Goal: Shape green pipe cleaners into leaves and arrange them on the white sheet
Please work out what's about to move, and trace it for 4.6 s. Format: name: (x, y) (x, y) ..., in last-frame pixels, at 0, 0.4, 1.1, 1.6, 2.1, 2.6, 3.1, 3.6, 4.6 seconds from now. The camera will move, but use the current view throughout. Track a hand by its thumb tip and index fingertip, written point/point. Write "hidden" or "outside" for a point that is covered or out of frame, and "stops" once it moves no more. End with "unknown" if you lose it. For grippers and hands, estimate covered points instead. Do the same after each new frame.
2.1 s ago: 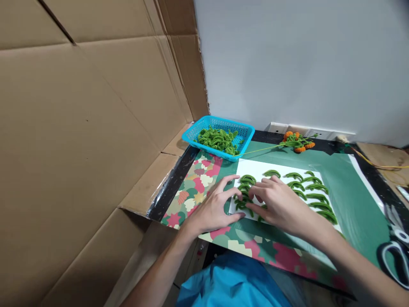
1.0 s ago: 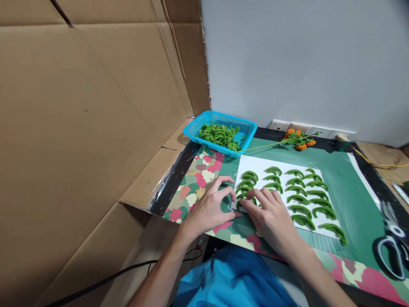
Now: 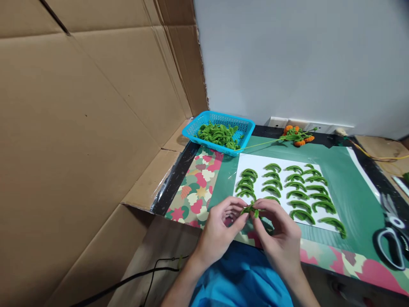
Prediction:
green pipe cleaner leaf: (250, 209) (242, 206) (245, 201) stops
left hand: (250, 214)/(248, 207) (244, 208)/(244, 207) (238, 201)/(240, 202) (240, 197)/(238, 196) (236, 205)/(236, 199) (237, 205)/(238, 204) (236, 203)/(235, 203) (236, 202)/(236, 203) (237, 197)/(238, 182)
right hand: (257, 215)/(255, 210) (257, 219)/(250, 220) (257, 233)/(249, 229) (261, 231)/(260, 223) (251, 205)/(248, 206) (251, 202)/(247, 198) (249, 197)/(244, 193) (251, 199)/(246, 196) (251, 171)/(242, 169)

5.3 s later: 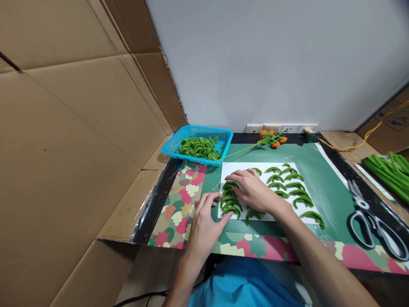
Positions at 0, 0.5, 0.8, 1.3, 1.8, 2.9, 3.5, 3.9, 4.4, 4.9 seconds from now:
left hand: (227, 211)/(223, 198) (227, 211)/(228, 198) (226, 211)/(222, 203) (228, 217)/(228, 211) (237, 216)/(234, 206) (254, 217)/(254, 208) (255, 213)/(259, 201) (253, 210)/(257, 205) (253, 209)/(257, 204) (257, 211)/(257, 198)
right hand: (234, 185)/(226, 182) (232, 197)/(226, 186) (234, 193)/(228, 185) (258, 158)/(256, 160) (264, 204)/(263, 202) (270, 207)/(268, 205) (264, 205)/(264, 207) (264, 206)/(263, 210) (265, 206)/(264, 210) (267, 208)/(260, 200)

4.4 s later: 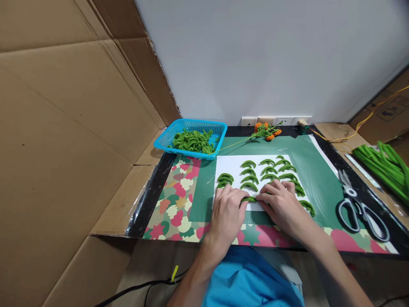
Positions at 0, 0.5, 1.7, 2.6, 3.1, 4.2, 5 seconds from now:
left hand: (246, 201)/(250, 197) (250, 204)/(250, 191) (239, 213)/(241, 218) (241, 212)/(244, 212) (244, 212)/(244, 208) (248, 227)/(256, 220) (246, 220)/(252, 206)
right hand: (258, 198)/(257, 202) (260, 200)/(253, 193) (253, 204)/(249, 201) (253, 202)/(250, 200) (253, 203)/(248, 203) (254, 200)/(247, 193) (255, 199)/(253, 190)

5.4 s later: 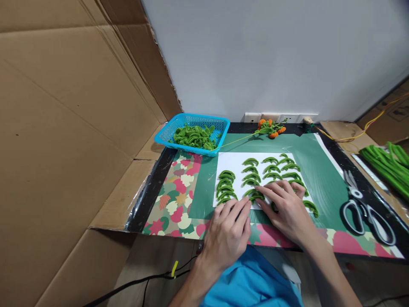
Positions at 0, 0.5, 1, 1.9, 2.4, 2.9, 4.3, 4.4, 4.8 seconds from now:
green pipe cleaner leaf: (251, 182) (251, 182) (251, 184) (252, 190) stops
green pipe cleaner leaf: (251, 176) (251, 176) (251, 176) (251, 176) (250, 179) (251, 187) stops
green pipe cleaner leaf: (251, 160) (251, 160) (251, 160) (251, 160) (251, 160) (251, 160) (250, 162) (248, 168) (248, 178)
left hand: (248, 217)/(254, 201) (248, 217)/(252, 199) (253, 217)/(257, 203) (257, 222)/(257, 204) (257, 224)/(258, 209) (257, 223)/(258, 207) stops
right hand: (259, 197)/(254, 186) (261, 194)/(255, 181) (260, 185)/(252, 180) (261, 185)/(254, 185) (255, 176)/(251, 178) (260, 166)/(253, 167) (255, 161)/(248, 160) (253, 165)/(247, 165) (254, 175)/(246, 177)

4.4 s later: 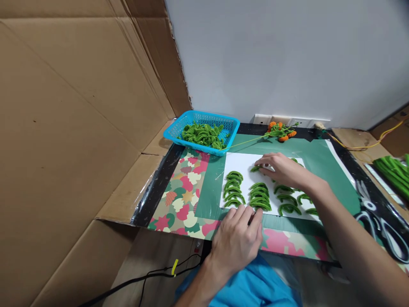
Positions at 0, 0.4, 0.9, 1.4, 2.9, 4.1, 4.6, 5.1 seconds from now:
green pipe cleaner leaf: (256, 169) (255, 179) (255, 179) stops
green pipe cleaner leaf: (283, 179) (283, 179) (283, 179) (283, 179) hidden (282, 189) (283, 186) (283, 185)
left hand: (259, 224)/(263, 210) (260, 224)/(263, 211) (259, 224)/(262, 208) (256, 224)/(263, 209) (287, 232)/(292, 215) stops
right hand: (260, 167)/(254, 166) (261, 176)/(253, 178) (260, 177)/(252, 175) (278, 165)/(269, 165) (292, 185)/(284, 184) (285, 187)/(278, 186) stops

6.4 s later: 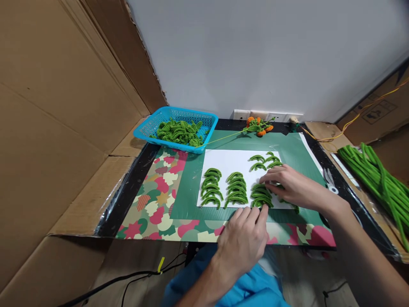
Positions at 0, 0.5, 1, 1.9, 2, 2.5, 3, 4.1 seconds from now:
green pipe cleaner leaf: (258, 165) (258, 165) (258, 164) (260, 179) stops
green pipe cleaner leaf: (257, 158) (257, 158) (257, 160) (258, 174) stops
right hand: (265, 183)/(258, 185) (267, 175)/(259, 178) (260, 163)/(253, 158) (262, 175)/(253, 170) (264, 173)/(257, 170) (275, 206)/(273, 203) (271, 211)/(271, 208) (270, 207)/(269, 203)

